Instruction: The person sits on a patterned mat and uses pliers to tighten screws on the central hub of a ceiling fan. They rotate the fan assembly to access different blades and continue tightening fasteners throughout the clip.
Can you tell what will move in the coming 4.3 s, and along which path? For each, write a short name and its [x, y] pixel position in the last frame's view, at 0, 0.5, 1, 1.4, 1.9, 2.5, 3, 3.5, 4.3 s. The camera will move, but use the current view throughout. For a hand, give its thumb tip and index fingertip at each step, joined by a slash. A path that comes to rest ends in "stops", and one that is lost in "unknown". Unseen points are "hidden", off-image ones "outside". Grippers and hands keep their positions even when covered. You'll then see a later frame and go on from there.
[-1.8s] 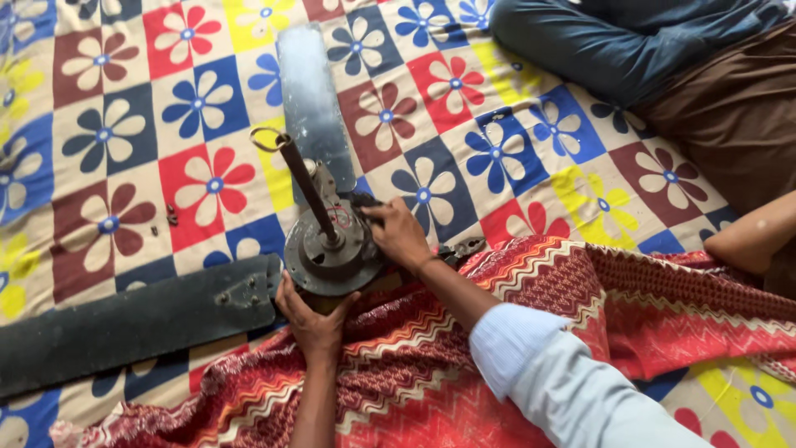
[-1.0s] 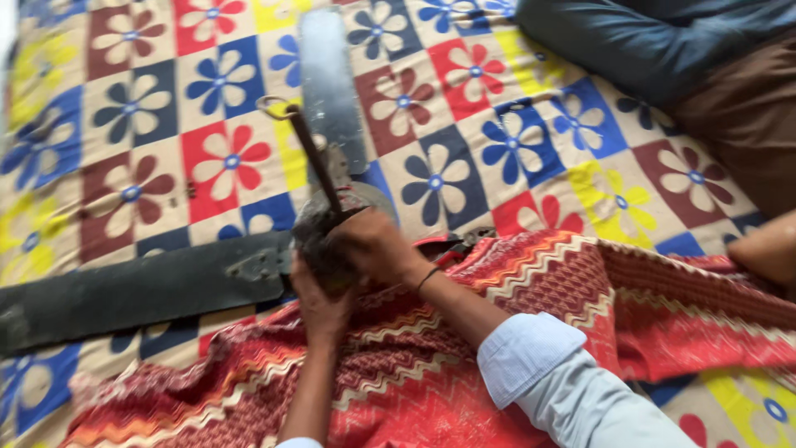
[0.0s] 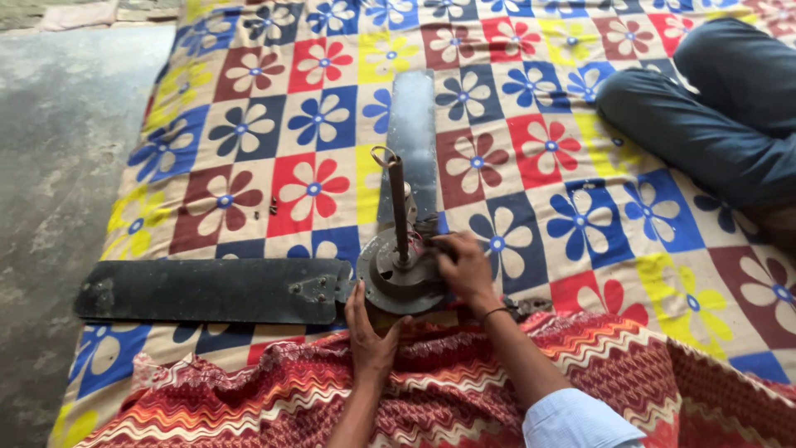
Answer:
ceiling fan motor with downrod and one blade: [404, 268] [403, 270] [392, 258] [398, 259] [391, 256] stops
dark cleaning rag: [429, 236] [437, 237] [448, 288] [474, 248] [478, 268] [405, 261] [373, 283] [408, 276] [447, 344]
left hand: [414, 316]/[359, 280] [414, 320]/[356, 292] [384, 303]/[350, 290] [400, 305]/[353, 290] [371, 298]/[367, 311] [386, 300]/[349, 282] [379, 306]/[347, 281] [373, 307]/[344, 281] [317, 343]/[314, 340]
right hand: [441, 255]/[440, 241] [438, 252]/[443, 260] [436, 284]/[442, 295] [479, 224]/[472, 229] [480, 244]/[477, 250] [410, 286]/[407, 269] [393, 304]/[381, 291] [423, 282]/[421, 282] [432, 328]/[447, 318]

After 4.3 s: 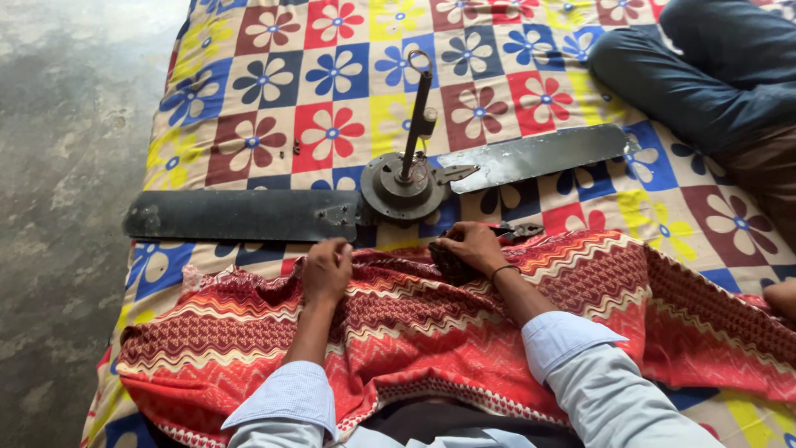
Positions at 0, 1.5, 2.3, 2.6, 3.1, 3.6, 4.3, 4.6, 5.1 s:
dark cleaning rag: [450, 260] [467, 258] [442, 262] [442, 261] [442, 260] [456, 256] [421, 184] [410, 191] [424, 187]
left hand: [346, 248]/[342, 249] [349, 260]/[339, 267] [355, 271]/[346, 273] [357, 271]/[350, 269] [361, 273]/[355, 272] [368, 248]/[363, 245] [391, 214]/[367, 210] [388, 212]/[361, 206] [404, 222]/[374, 209]
right hand: [439, 244]/[450, 241] [452, 236]/[453, 233] [441, 267]/[447, 264] [441, 265]/[446, 261] [441, 267]/[446, 265] [450, 235]/[445, 235] [439, 202]/[435, 184] [419, 214]/[419, 204] [426, 203]/[433, 189]

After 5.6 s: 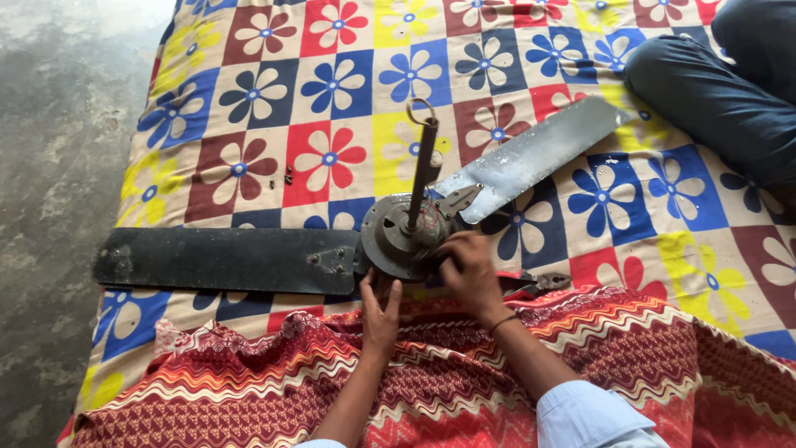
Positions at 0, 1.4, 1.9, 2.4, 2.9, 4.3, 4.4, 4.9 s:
dark cleaning rag: [438, 255] [451, 218] [441, 222] [432, 209] [411, 258] [416, 220] [425, 217] [424, 211]
right hand: [446, 260]/[445, 251] [452, 244]/[457, 229] [448, 233]/[445, 220] [429, 215]/[427, 205] [427, 260]/[413, 247] [421, 220]/[421, 212] [423, 216]/[423, 209] [420, 214]/[414, 203]

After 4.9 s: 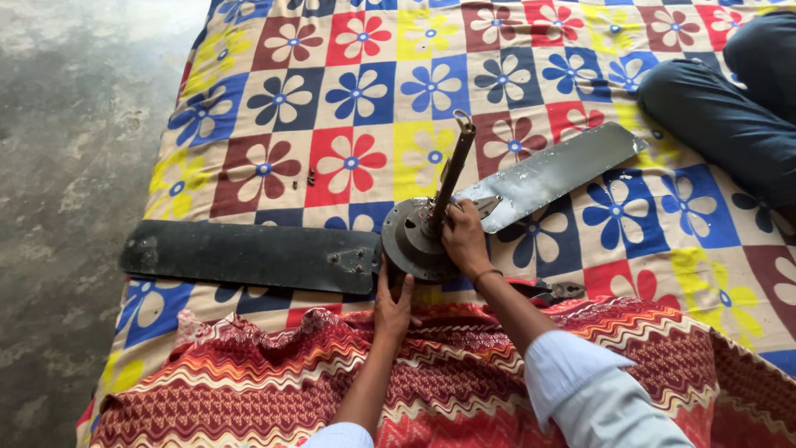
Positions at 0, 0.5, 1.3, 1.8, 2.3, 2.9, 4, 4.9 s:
dark cleaning rag: [448, 214] [423, 273] [419, 287] [439, 250] [450, 208] [396, 257] [486, 252] [460, 246]
left hand: [414, 274]/[382, 254] [411, 270]/[382, 247] [406, 273]/[383, 250] [412, 273]/[382, 251] [411, 274]/[380, 253] [402, 281]/[383, 258] [406, 289]/[390, 258] [418, 286]/[380, 256]
right hand: [443, 217]/[438, 206] [426, 287]/[423, 277] [434, 304]/[418, 302] [437, 259]/[449, 228] [451, 243]/[440, 217] [408, 289]/[401, 268] [478, 251]/[478, 244] [459, 263]/[458, 256]

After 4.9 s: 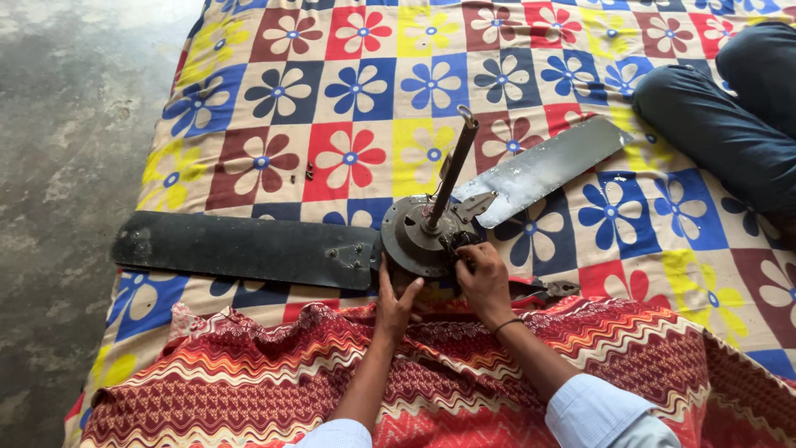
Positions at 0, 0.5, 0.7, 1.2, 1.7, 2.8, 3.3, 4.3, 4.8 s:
ceiling fan motor with downrod and one blade: [427, 235] [430, 237] [431, 239] [425, 236] [427, 233] [457, 225] stops
dark cleaning rag: [461, 241] [452, 214] [454, 221] [457, 242] [377, 234] [458, 240] [405, 220] [452, 278] [515, 233]
left hand: [419, 280]/[381, 250] [419, 278]/[386, 254] [421, 278]/[387, 253] [410, 270]/[380, 252] [381, 269]/[405, 265] [430, 280]/[433, 270] [427, 281]/[434, 279] [288, 276]/[292, 284] [321, 275]/[321, 280]
right hand: [459, 258]/[459, 251] [448, 212]/[441, 201] [443, 212]/[437, 203] [453, 270]/[442, 251] [387, 239]/[380, 230] [466, 275]/[457, 254] [414, 229]/[414, 225] [457, 252]/[449, 274] [538, 215]/[529, 220]

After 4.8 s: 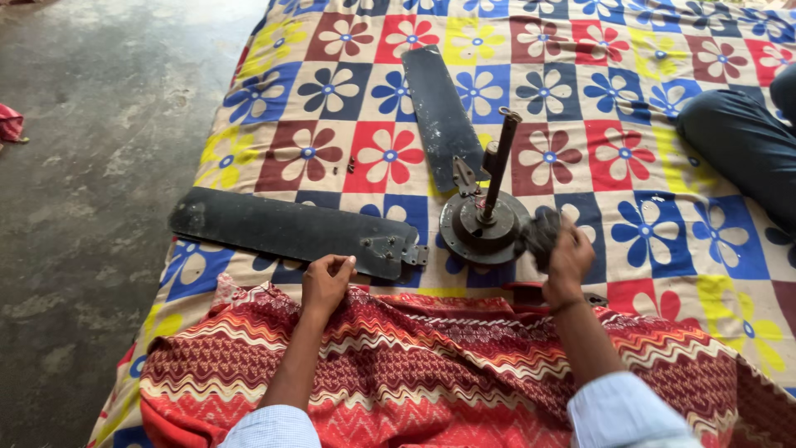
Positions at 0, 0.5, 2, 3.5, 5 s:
ceiling fan motor with downrod and one blade: [485, 224] [480, 225] [465, 245] stops
dark cleaning rag: [541, 236] [516, 228] [482, 296] [492, 249] [470, 210]
left hand: [351, 259]/[350, 265] [363, 260]/[361, 264] [413, 278]/[404, 256] [445, 314]/[422, 260] [451, 310]/[418, 256]
right hand: [566, 220]/[556, 225] [503, 219]/[514, 210] [473, 284]/[479, 294] [497, 263]/[503, 252] [470, 214]/[467, 191]

